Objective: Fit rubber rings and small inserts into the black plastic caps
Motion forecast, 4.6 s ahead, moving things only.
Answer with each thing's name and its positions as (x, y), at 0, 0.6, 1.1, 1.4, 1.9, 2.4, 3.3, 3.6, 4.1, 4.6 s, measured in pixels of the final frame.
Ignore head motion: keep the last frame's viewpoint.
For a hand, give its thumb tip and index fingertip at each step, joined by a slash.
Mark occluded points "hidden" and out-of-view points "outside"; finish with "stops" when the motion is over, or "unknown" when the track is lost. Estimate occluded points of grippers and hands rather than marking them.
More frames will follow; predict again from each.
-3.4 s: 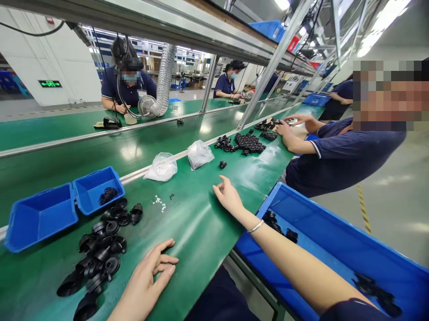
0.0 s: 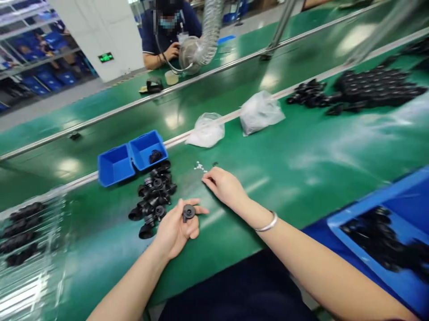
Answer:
small white insert: hidden (203, 179) (196, 207) (194, 214) (194, 213) (195, 213) hidden hidden hidden hidden
left hand: (186, 198)/(200, 201) (188, 206)/(197, 204) (201, 218)/(199, 205) (197, 223)/(199, 204) (194, 223)/(199, 205) (200, 219)/(200, 204) (199, 220)/(200, 204) stops
right hand: (204, 179)/(203, 182) (204, 178)/(205, 182) (200, 205)/(202, 211) (199, 217)/(195, 215) (198, 219)/(191, 216) (220, 168)/(220, 169) (196, 211)/(192, 214) (198, 215)/(192, 214) (206, 227)/(192, 214) (207, 226)/(193, 212)

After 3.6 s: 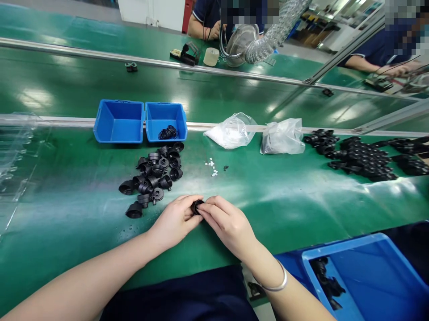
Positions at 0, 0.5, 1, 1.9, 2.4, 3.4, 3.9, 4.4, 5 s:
black plastic cap: (197, 207) (197, 206) (198, 207) (197, 209) (199, 217) hidden hidden hidden hidden
black plastic cap: hidden hidden hidden hidden hidden hidden (186, 178) (198, 200) (195, 199)
left hand: (199, 216)/(204, 200) (196, 215)/(204, 199) (196, 215)/(204, 199) (204, 211)/(210, 201) (201, 214)/(208, 198) (208, 212)/(207, 202) (209, 211)/(207, 202) (204, 204)/(201, 188) (199, 196)/(205, 190)
right hand: (205, 211)/(197, 208) (204, 225)/(195, 208) (205, 224)/(198, 206) (218, 218)/(211, 201) (203, 226)/(197, 207) (219, 183)/(216, 175) (194, 177)/(190, 176) (205, 209)/(206, 220) (219, 171)/(218, 177)

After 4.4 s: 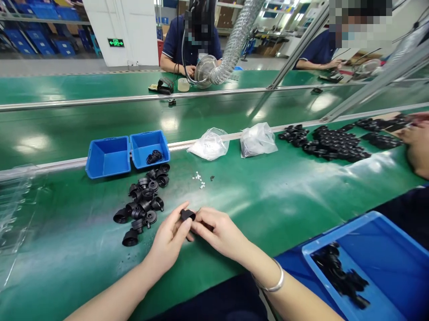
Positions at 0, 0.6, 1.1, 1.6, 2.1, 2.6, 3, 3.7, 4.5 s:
black plastic cap: (188, 216) (182, 217) (172, 229) (165, 233) (186, 225) (183, 226) (183, 228) (189, 226) (186, 223)
small white insert: hidden hidden (203, 186) (207, 185) (200, 212) (194, 222) (190, 225) stops
left hand: (191, 218)/(190, 204) (185, 212)/(192, 205) (175, 216)/(193, 209) (174, 216)/(191, 209) (199, 230)/(198, 215) (199, 234)/(196, 214) (192, 234)/(198, 214) (198, 234)/(197, 213) (198, 232)/(198, 212)
right hand: (194, 224)/(198, 234) (205, 184)/(206, 189) (207, 186)/(206, 189) (210, 184)/(209, 189) (204, 213)/(203, 217) (202, 225)/(197, 225) (198, 232)/(190, 228) (210, 205)/(205, 207) (200, 212)/(200, 215)

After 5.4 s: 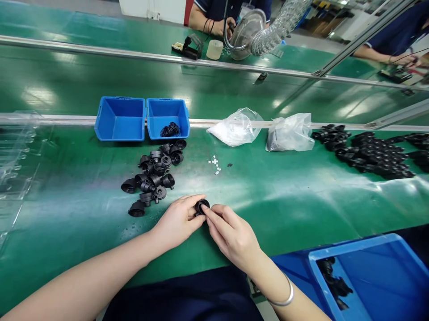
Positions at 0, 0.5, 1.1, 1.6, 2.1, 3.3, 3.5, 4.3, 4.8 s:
black plastic cap: (202, 207) (202, 211) (208, 221) (253, 188) (366, 147) hidden hidden hidden hidden
left hand: (201, 216)/(207, 198) (205, 218)/(209, 198) (204, 213)/(212, 203) (209, 214)/(210, 198) (210, 211)/(210, 200) (211, 204)/(213, 194) (213, 207)/(213, 197) (212, 211)/(210, 199) (195, 192)/(213, 208)
right hand: (211, 223)/(201, 205) (214, 222)/(205, 204) (209, 224)/(202, 204) (247, 192)/(250, 181) (196, 149)/(197, 144) (220, 173)/(217, 175) stops

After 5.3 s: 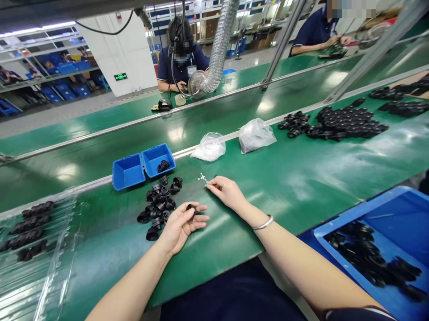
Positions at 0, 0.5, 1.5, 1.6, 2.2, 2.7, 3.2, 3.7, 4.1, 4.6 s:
small white insert: (205, 185) (201, 194) (193, 214) (193, 213) (193, 215) hidden hidden hidden hidden hidden
left hand: (195, 210)/(199, 206) (202, 222)/(199, 206) (200, 216)/(197, 205) stops
right hand: (208, 185)/(209, 189) (199, 218)/(194, 219) (223, 180)/(222, 182) (222, 177)/(221, 179) (220, 176)/(220, 178) (195, 213)/(191, 214) (202, 222)/(190, 211) (203, 223)/(187, 210) (205, 223)/(189, 210) (207, 217)/(194, 204)

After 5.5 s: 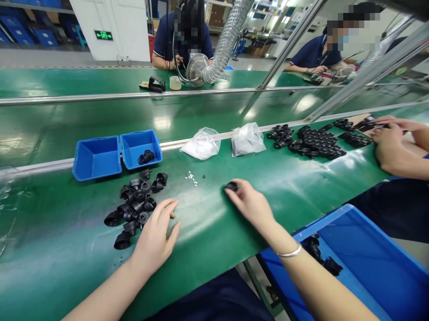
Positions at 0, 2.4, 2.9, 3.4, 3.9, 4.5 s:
bunch of small black rubber rings: hidden hidden (248, 140) (209, 173) stops
clear plastic bag of dark parts: (247, 140) (238, 142) (242, 138) stops
left hand: (178, 223)/(180, 202) (181, 228)/(184, 212) (171, 220)/(183, 209) (176, 219)/(182, 200) (178, 216)/(183, 199) (182, 218)/(186, 200)
right hand: (229, 191)/(233, 182) (228, 141)/(229, 137) (246, 133)/(246, 142) (209, 174)/(205, 176) (219, 166)/(212, 170) (205, 180)/(207, 163)

